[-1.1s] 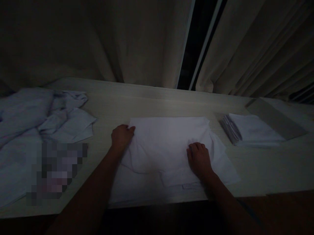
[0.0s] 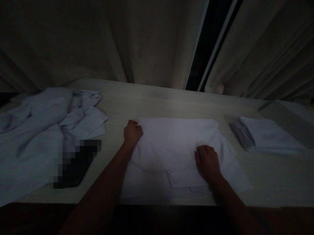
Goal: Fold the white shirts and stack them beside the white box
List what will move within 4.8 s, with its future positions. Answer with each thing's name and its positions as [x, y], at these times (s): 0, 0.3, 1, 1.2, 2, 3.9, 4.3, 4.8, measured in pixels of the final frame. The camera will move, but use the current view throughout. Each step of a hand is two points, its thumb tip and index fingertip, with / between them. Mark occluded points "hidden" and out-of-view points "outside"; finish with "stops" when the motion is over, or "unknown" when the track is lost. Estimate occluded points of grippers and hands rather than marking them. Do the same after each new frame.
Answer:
left hand: [139, 128]/[137, 124] [139, 129]/[140, 128] [124, 139]/[116, 137] [137, 136]/[134, 135] [142, 123]/[137, 122] [143, 124]/[136, 115] [152, 140]/[145, 128] [150, 139]/[146, 128]
right hand: [198, 152]/[197, 149] [198, 152]/[197, 150] [197, 152]/[197, 150] [197, 152]/[197, 150] [197, 154]/[197, 150] [198, 154]/[196, 151] [198, 154]/[196, 151] [226, 152]/[226, 148]

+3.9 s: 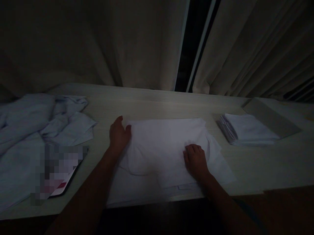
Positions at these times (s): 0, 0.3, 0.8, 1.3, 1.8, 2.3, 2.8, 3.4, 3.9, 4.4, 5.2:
left hand: [132, 127]/[124, 119] [142, 143]/[135, 131] [140, 141]/[136, 130] stops
right hand: [186, 152]/[185, 149] [186, 152]/[185, 149] [212, 148]/[212, 144] [217, 148]/[220, 145] [217, 146]/[219, 142] [219, 145]/[214, 145] [214, 144]/[214, 145] [217, 140]/[215, 145] [213, 140]/[211, 144] unknown

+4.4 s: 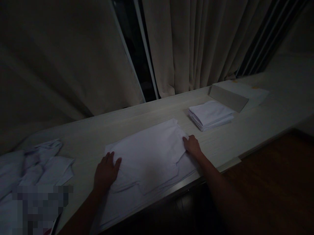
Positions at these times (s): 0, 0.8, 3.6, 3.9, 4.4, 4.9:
left hand: [120, 161]/[114, 153] [120, 160]/[114, 153] [119, 161]/[113, 153] [119, 161]/[113, 153] [119, 162]/[112, 152] [119, 178]/[115, 165]

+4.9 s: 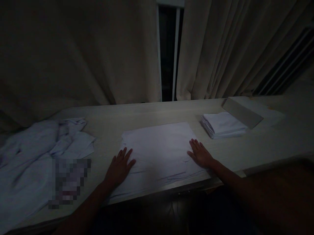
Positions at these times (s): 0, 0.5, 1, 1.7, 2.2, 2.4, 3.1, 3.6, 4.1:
white shirt: [159, 157] [162, 156] [164, 157] [161, 158] [162, 160] [162, 163] [162, 168] [162, 166] [162, 169]
left hand: [133, 162]/[131, 150] [126, 199]/[122, 179] [115, 208]/[108, 186] [108, 206]/[114, 191] [107, 210]/[111, 200] [105, 216]/[110, 202] [94, 206]/[117, 188] [112, 197]/[124, 183] [115, 202]/[126, 182]
right hand: [189, 153]/[190, 141] [197, 170]/[197, 156] [208, 183]/[208, 166] [219, 178]/[210, 170] [218, 180]/[212, 177] [220, 184]/[213, 180] [225, 176]/[212, 163] [218, 176]/[206, 168] [220, 177]/[208, 170]

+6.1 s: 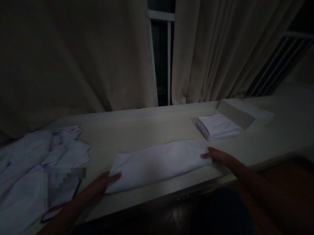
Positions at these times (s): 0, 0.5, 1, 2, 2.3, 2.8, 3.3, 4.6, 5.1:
white shirt: [159, 165] [158, 173] [160, 167] [165, 166] [163, 168] [162, 168] [160, 167] [160, 163] [160, 163]
left hand: [122, 172]/[125, 176] [120, 181]/[118, 187] unknown
right hand: [202, 156]/[198, 155] [206, 167]/[200, 163] [201, 151]/[198, 151] [199, 147]/[198, 148] [197, 146]/[197, 147] [200, 149]/[201, 146] [199, 144]/[200, 145] [173, 163]/[172, 152] [196, 148]/[198, 142]

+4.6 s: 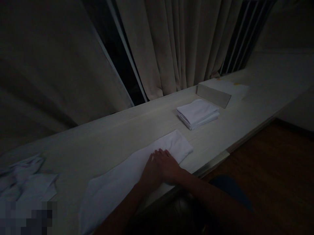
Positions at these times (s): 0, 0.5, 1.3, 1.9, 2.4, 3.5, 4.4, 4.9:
white shirt: [138, 173] [138, 173] [144, 170] [144, 168] [144, 168] [143, 169] [142, 170] [143, 166]
left hand: [167, 169]/[169, 155] [166, 168]/[169, 155] [182, 166]/[181, 151] [187, 166]/[184, 149] [186, 166]/[183, 149] [187, 167]/[182, 150] [147, 169]/[142, 156] [134, 181]/[131, 168]
right hand: [153, 169]/[151, 156] [176, 144]/[179, 137] [184, 141]/[188, 143] [188, 144]/[186, 140] [169, 147]/[174, 138] [173, 147]/[174, 138] [153, 161]/[153, 148] [145, 163]/[144, 153]

